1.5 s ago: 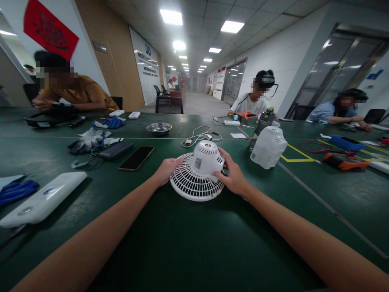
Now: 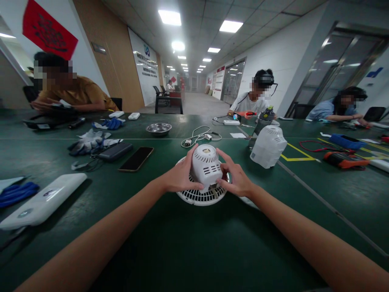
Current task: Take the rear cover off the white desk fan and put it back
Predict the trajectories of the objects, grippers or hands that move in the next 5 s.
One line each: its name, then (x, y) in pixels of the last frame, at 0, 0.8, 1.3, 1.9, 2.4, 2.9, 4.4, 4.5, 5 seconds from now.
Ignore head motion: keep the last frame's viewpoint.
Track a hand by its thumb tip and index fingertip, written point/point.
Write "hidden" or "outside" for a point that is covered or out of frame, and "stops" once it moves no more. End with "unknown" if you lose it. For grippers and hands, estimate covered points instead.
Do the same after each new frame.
white round fan grille with motor: (201, 182) (203, 184) (202, 180) (201, 174) (204, 165) (206, 167) (199, 163) stops
white vented rear motor cover: (206, 165) (207, 167) (210, 162) (213, 157) (216, 161) (231, 153) hidden hidden hidden
white plastic fan base: (268, 147) (268, 147) (268, 147) (268, 147) (268, 147) (268, 147) (251, 140) (247, 143) (261, 139)
left hand: (202, 185)/(199, 143) (204, 192)/(200, 145) (207, 179)/(201, 147) (175, 152)/(179, 151) (190, 159)/(188, 160) (191, 162)/(189, 162) (186, 160)/(184, 160) stops
right hand: (216, 180)/(218, 148) (218, 187)/(211, 155) (212, 179)/(217, 147) (214, 175)/(226, 144) (226, 159)/(212, 165) (231, 159)/(240, 146) (243, 149)/(260, 141) (240, 151)/(256, 145) (252, 148)/(271, 142)

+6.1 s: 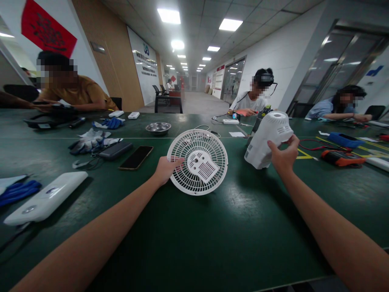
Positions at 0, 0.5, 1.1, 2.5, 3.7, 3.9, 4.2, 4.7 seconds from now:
white round fan grille with motor: (198, 162) (199, 162) (200, 162) (197, 168) (195, 176) stops
white vented rear motor cover: (277, 128) (226, 150) (224, 153) (222, 151) (225, 150) (220, 151) (215, 149) (204, 159)
left hand: (184, 159)/(183, 159) (184, 158)/(183, 159) (184, 158)/(183, 158) (161, 146)/(179, 156) (180, 157)/(182, 160) stops
right hand: (270, 141)/(290, 133) (228, 157)/(236, 149) (225, 163)/(233, 154) (215, 168)/(220, 151) (237, 149)/(229, 153) (233, 150)/(225, 153) (225, 155)/(226, 144) (212, 172)/(214, 149)

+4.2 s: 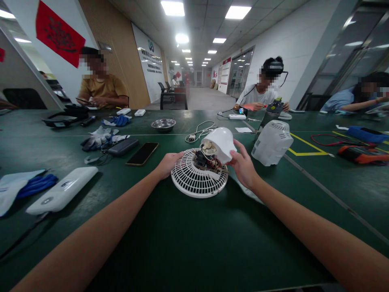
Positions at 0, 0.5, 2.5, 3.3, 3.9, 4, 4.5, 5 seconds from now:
white round fan grille with motor: (199, 172) (199, 174) (199, 185) (204, 174) (213, 153) (207, 158) (208, 162) (207, 162)
white vented rear motor cover: (219, 144) (208, 155) (210, 159) (212, 155) (224, 151) (219, 156) (220, 159) (232, 155)
left hand: (185, 153)/(186, 156) (185, 153)/(186, 157) (201, 173)/(201, 157) (202, 167)/(199, 145) (192, 151)/(194, 151) (195, 156)/(194, 155) (195, 156)/(193, 157) (194, 156)/(191, 157)
right hand: (231, 150)/(232, 140) (217, 168)/(218, 145) (214, 175)/(217, 151) (212, 175)/(221, 148) (235, 151)/(219, 154) (230, 154)/(215, 160) (224, 158)/(217, 160) unknown

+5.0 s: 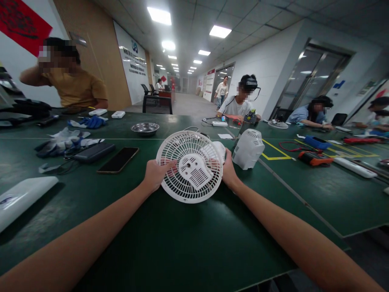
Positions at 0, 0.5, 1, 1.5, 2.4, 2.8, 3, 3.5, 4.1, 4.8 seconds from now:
white round fan grille with motor: (190, 167) (182, 163) (181, 163) (182, 163) (182, 162) (183, 161) (184, 161) (182, 162) (185, 173) (182, 177)
white vented rear motor cover: (213, 160) (222, 156) (222, 156) (231, 148) (249, 132) (215, 152) (213, 155) (211, 156) stops
white plastic fan base: (248, 149) (248, 149) (249, 145) (230, 144) (243, 146) stops
left hand: (177, 162)/(174, 162) (171, 160)/(168, 160) (170, 160)/(168, 159) (169, 160)/(168, 160) (169, 160)/(168, 160) (170, 159)/(168, 159) (170, 159)/(167, 159) (167, 156)/(164, 157) (151, 147)/(166, 159) (167, 157)/(167, 162)

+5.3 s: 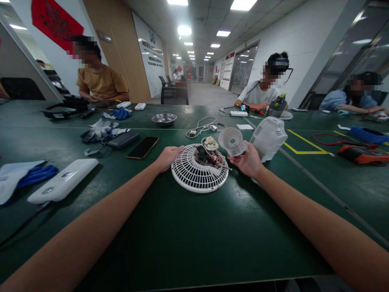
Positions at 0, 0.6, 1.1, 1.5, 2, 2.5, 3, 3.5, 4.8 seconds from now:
white round fan grille with motor: (199, 168) (200, 168) (199, 169) (201, 172) (201, 178) (200, 177) (201, 169) (202, 166) (204, 155)
white vented rear motor cover: (232, 142) (222, 140) (209, 150) (212, 150) (212, 154) (212, 154) (209, 149) (212, 149) hidden
left hand: (186, 147)/(185, 152) (186, 147)/(185, 152) (186, 147)/(186, 150) (195, 162)/(199, 147) (200, 166)/(201, 156) (200, 166)/(201, 154) (199, 160)/(199, 142) unknown
right hand: (244, 140)/(234, 145) (231, 145)/(233, 135) (214, 165)/(219, 137) (215, 166)/(220, 137) (215, 170)/(220, 139) (214, 169)/(220, 138) (210, 170)/(221, 136) (213, 168)/(223, 136) unknown

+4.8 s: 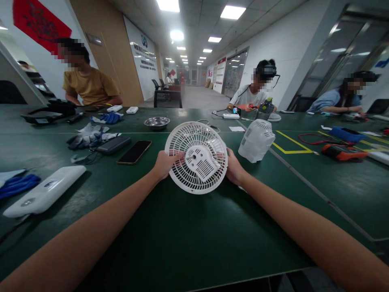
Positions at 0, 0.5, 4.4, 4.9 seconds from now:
white vented rear motor cover: hidden (230, 150) hidden (201, 161)

